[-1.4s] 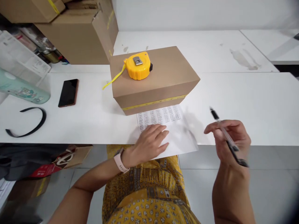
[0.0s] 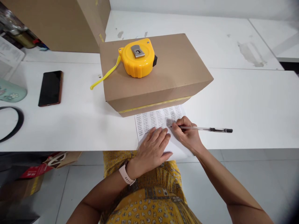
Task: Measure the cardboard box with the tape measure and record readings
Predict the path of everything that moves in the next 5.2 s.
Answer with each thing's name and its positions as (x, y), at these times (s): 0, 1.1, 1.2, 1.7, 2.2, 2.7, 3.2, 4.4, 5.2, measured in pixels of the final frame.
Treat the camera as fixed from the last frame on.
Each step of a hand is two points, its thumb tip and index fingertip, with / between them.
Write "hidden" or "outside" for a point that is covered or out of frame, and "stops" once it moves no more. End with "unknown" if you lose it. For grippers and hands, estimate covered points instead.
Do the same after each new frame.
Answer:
black and clear pen: (202, 129) (201, 128) (202, 127) (202, 128) (203, 127) (203, 127) (203, 126) (204, 126) (220, 129)
right hand: (172, 124)/(178, 128) (172, 124)/(178, 129) (173, 124)/(179, 129) (173, 123)/(179, 128) (173, 123)/(179, 128) (174, 122)/(179, 128) (174, 123)/(179, 127) (174, 122)/(181, 127) (189, 116)/(192, 121)

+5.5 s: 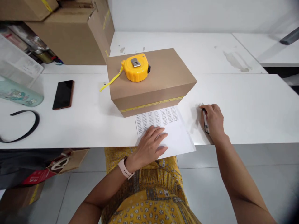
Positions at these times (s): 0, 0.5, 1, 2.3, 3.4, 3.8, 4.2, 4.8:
black and clear pen: (206, 121) (199, 122) stops
yellow tape measure: (136, 68) (136, 70) (157, 66) (88, 77) (85, 82) (124, 144) (113, 123) (169, 118)
left hand: (169, 146)/(169, 136) (143, 81)/(136, 53) (176, 21)/(167, 56) (76, 61)/(91, 73) (72, 70)/(87, 81) (119, 162)/(133, 129) (114, 134)/(121, 114) (181, 112)/(170, 109)
right hand: (203, 112)/(198, 108) (207, 111)/(202, 105) (209, 38)/(177, 75) (170, 58)/(168, 72) unknown

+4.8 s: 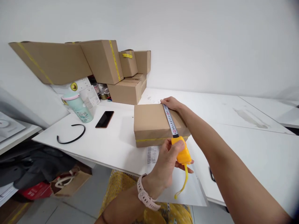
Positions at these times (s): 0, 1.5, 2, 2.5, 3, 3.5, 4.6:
yellow tape measure: (181, 151) (130, 121) (158, 156) (166, 168) (169, 170) (162, 184) (162, 209)
cardboard box with yellow tape: (158, 124) (168, 119) (169, 114) (168, 114) (168, 114) (164, 128) (170, 123)
left hand: (186, 142)/(182, 143) (134, 122)/(130, 112) (162, 160)/(159, 141) (172, 171)/(168, 155) (174, 177)/(169, 156) (168, 203)/(164, 169) outside/(160, 176)
right hand: (159, 102)/(167, 105) (190, 106)/(192, 108) (188, 100)/(185, 100) (185, 100)/(176, 95) (183, 101)/(175, 97) (179, 121)/(183, 113) unknown

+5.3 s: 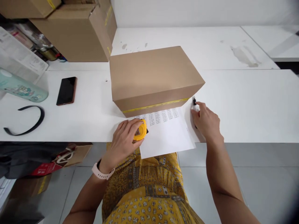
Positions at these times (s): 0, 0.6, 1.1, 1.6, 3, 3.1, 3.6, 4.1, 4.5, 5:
black and clear pen: (195, 105) (216, 130) (197, 122) (199, 119) (199, 118) stops
yellow tape measure: (140, 129) (134, 124) stops
left hand: (141, 134)/(143, 122) (176, 149)/(175, 131) (173, 152)/(174, 131) stops
right hand: (193, 110)/(195, 104) (220, 121)/(205, 126) (171, 116)/(176, 118) (173, 117)/(179, 122) stops

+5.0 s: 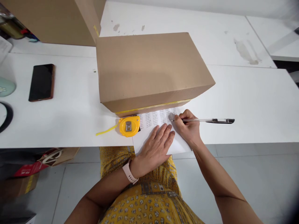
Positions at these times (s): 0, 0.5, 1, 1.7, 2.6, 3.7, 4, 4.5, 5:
black and clear pen: (204, 120) (206, 121) (205, 117) (203, 118) (204, 118) (205, 126) stops
yellow tape measure: (129, 126) (129, 126) (129, 126) (129, 126) (129, 126) (151, 150) (151, 157) (9, 41) (48, 59)
left hand: (171, 154)/(173, 132) (171, 154)/(173, 132) (172, 154)/(173, 132) (172, 154)/(173, 132) (171, 154)/(173, 132) (153, 155)/(149, 136) (153, 164)/(151, 141) (23, 28)/(26, 22) (53, 40)/(64, 52)
right hand: (174, 116)/(182, 122) (175, 116)/(181, 120) (175, 117)/(182, 122) (175, 118)/(181, 122) (176, 116)/(181, 122) (178, 142)/(168, 135) (175, 151)/(173, 151) outside/(230, 37) (190, 43)/(194, 57)

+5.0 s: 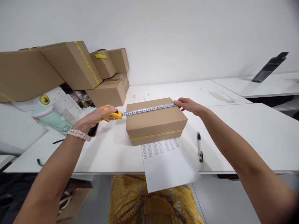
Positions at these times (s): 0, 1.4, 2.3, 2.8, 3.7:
yellow tape measure: (112, 115) (176, 164) (137, 162) (121, 131) (168, 168)
cardboard box with yellow tape: (155, 121) (155, 121) (155, 121) (157, 117) (153, 107)
left hand: (118, 109)/(117, 112) (173, 151)/(177, 150) (139, 158)/(136, 143) (120, 124)/(123, 120) (172, 158)/(170, 155)
right hand: (172, 102)/(177, 107) (152, 97)/(155, 100) (181, 80)/(174, 91) (171, 97)/(173, 100) (163, 89)/(155, 85)

